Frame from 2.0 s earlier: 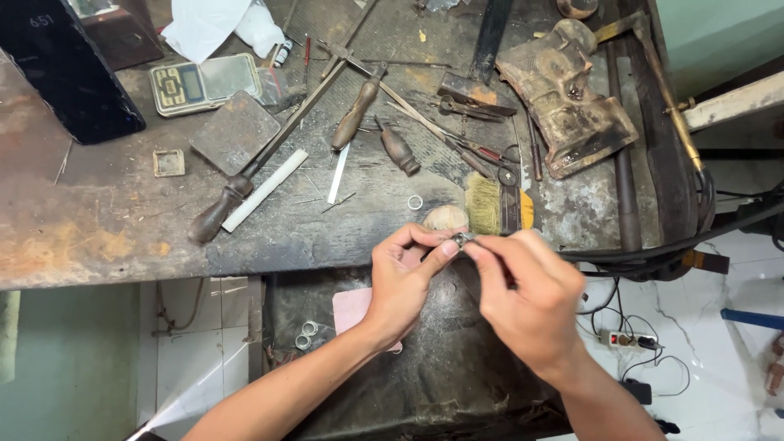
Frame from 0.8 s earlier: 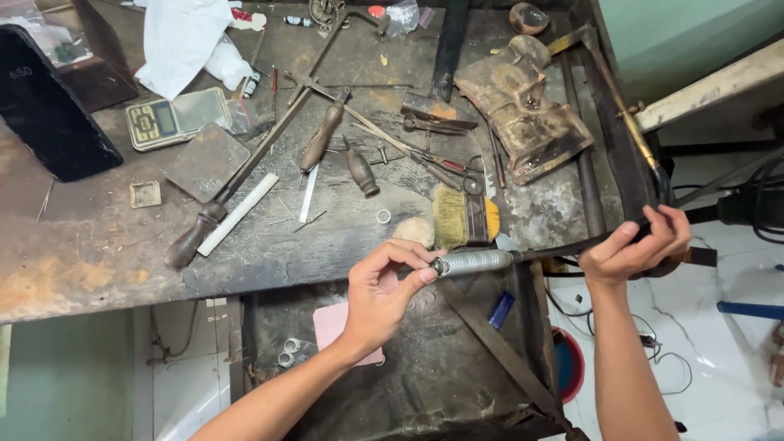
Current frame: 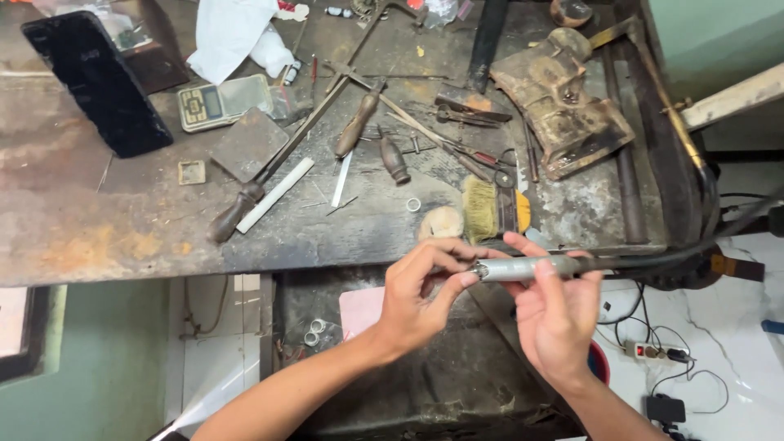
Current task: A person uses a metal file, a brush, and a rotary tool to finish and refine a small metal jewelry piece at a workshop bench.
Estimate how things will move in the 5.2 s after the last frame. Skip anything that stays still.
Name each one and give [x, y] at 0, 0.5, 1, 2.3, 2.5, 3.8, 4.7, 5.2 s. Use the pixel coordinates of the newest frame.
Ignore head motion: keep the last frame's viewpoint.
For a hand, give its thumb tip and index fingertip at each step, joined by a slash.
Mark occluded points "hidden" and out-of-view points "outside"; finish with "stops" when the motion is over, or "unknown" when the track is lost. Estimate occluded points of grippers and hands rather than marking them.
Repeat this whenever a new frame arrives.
silver rotary tool handpiece: [524, 268] [581, 231] [541, 174] [517, 181] [518, 181] [518, 181] [538, 209] [539, 223]
white wax stick: [274, 195] [311, 169] [364, 167] [444, 182] [444, 181] [443, 184] [365, 187] [365, 187]
small silver ring: [413, 205] [413, 205] [413, 205] hidden hidden hidden [453, 212] [459, 213]
left hand: [474, 273]/[459, 276] [320, 185]/[307, 177] [355, 181]/[364, 151] [443, 188]/[452, 189] [443, 187]/[452, 189] [441, 193]/[451, 193] [452, 212]/[459, 198] [456, 211]/[455, 215]
right hand: [542, 265]/[558, 259] [601, 228]/[628, 200] [560, 174]/[554, 169] [508, 182]/[539, 171] [507, 182]/[537, 172] [512, 183]/[542, 169] [519, 210]/[559, 197] [511, 222]/[556, 213]

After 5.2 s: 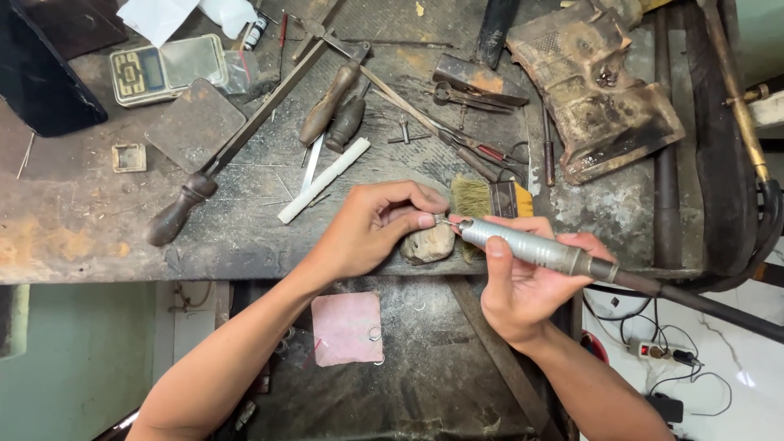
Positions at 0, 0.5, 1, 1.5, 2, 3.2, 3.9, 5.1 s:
right hand: [498, 242]/[556, 238] [496, 236]/[564, 235] [498, 235]/[565, 236] [501, 236]/[562, 235] [502, 235]/[563, 232] [474, 227]/[495, 213] [477, 233]/[495, 218] [493, 241]/[506, 220]

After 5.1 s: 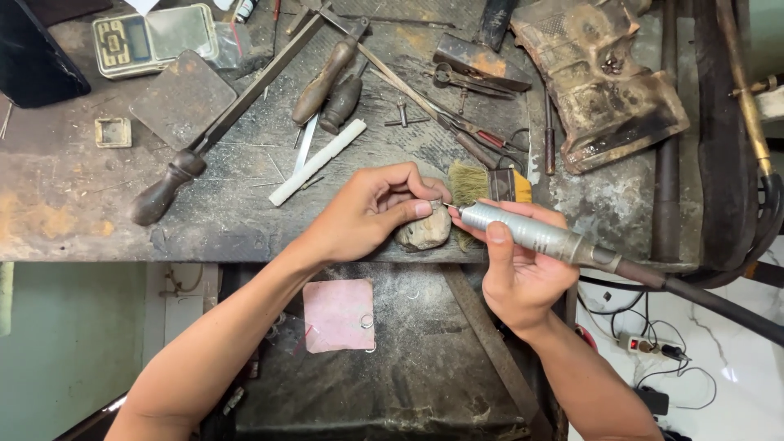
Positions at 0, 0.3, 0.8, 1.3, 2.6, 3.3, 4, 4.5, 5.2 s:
silver rotary tool handpiece: [529, 234] [526, 233] [527, 233] [529, 227] [532, 232] [534, 229] [531, 229] [540, 228] [548, 227]
small silver ring: [437, 205] [437, 205] [438, 206] [436, 205] [438, 207] [438, 205] [438, 206] [428, 187] [416, 172]
left hand: [431, 206]/[423, 208] [432, 205]/[434, 202] [433, 208]/[436, 206] [435, 207]/[439, 207] [435, 207]/[434, 207] [434, 208]/[437, 202] [434, 207]/[435, 204] [426, 191]/[430, 185] [414, 179]/[419, 162]
right hand: [491, 226]/[504, 206] [490, 218]/[500, 206] [479, 219]/[496, 204] [478, 215]/[493, 200] [486, 218]/[500, 205] [482, 215]/[495, 202] [482, 215]/[497, 202] [489, 212]/[501, 195] [516, 209]/[533, 198]

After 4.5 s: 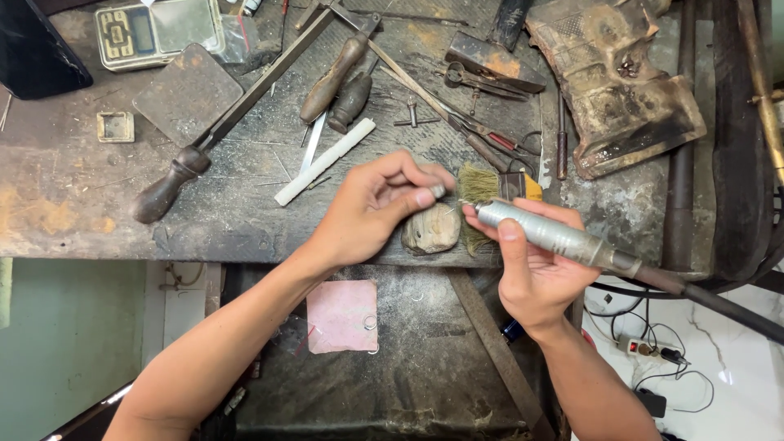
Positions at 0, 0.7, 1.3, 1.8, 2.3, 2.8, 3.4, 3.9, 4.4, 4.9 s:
silver rotary tool handpiece: [551, 236] [560, 236] [570, 237] [575, 245] [541, 252] [557, 246] [564, 238] [560, 226] [562, 226] [541, 238]
white wax stick: [325, 162] [325, 162] [325, 162] [332, 155] [435, 197] [345, 160] [274, 153] [263, 162] stops
small silver ring: [437, 191] [427, 176] [371, 146] [336, 191] [336, 191] [336, 191] [336, 191] [378, 192] [424, 192] [451, 207]
left hand: [435, 195]/[439, 189] [424, 183]/[430, 166] [385, 164]/[372, 138] [336, 169]/[319, 153] [429, 212]/[431, 215] [343, 174]/[343, 172] [336, 200]/[314, 166] [362, 164]/[380, 135] [415, 194]/[435, 168] [445, 206]/[450, 204]
right hand: [499, 219]/[512, 201] [527, 216]/[544, 205] [538, 226]/[559, 210] [540, 233]/[558, 215] [504, 249]/[526, 222] [524, 236]/[539, 214] [532, 233]/[550, 208] [527, 223]/[541, 203] [529, 222]/[544, 203] [503, 225]/[523, 214]

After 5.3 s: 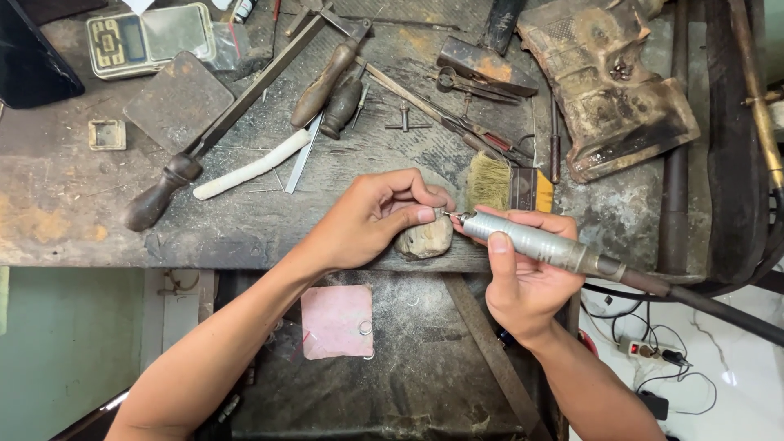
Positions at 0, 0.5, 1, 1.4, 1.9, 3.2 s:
silver rotary tool handpiece: [530, 243] [528, 232] [532, 227] [531, 231] [527, 234] [519, 243]
left hand: [435, 211]/[439, 209] [437, 214]/[435, 217] [440, 214]/[433, 217] [441, 218]/[435, 218] [440, 215]/[434, 217] [439, 211]/[415, 217]
right hand: [495, 228]/[514, 221] [484, 224]/[496, 208] [478, 224]/[483, 205] [472, 225]/[480, 203] [469, 227]/[478, 207] [471, 238]/[478, 211]

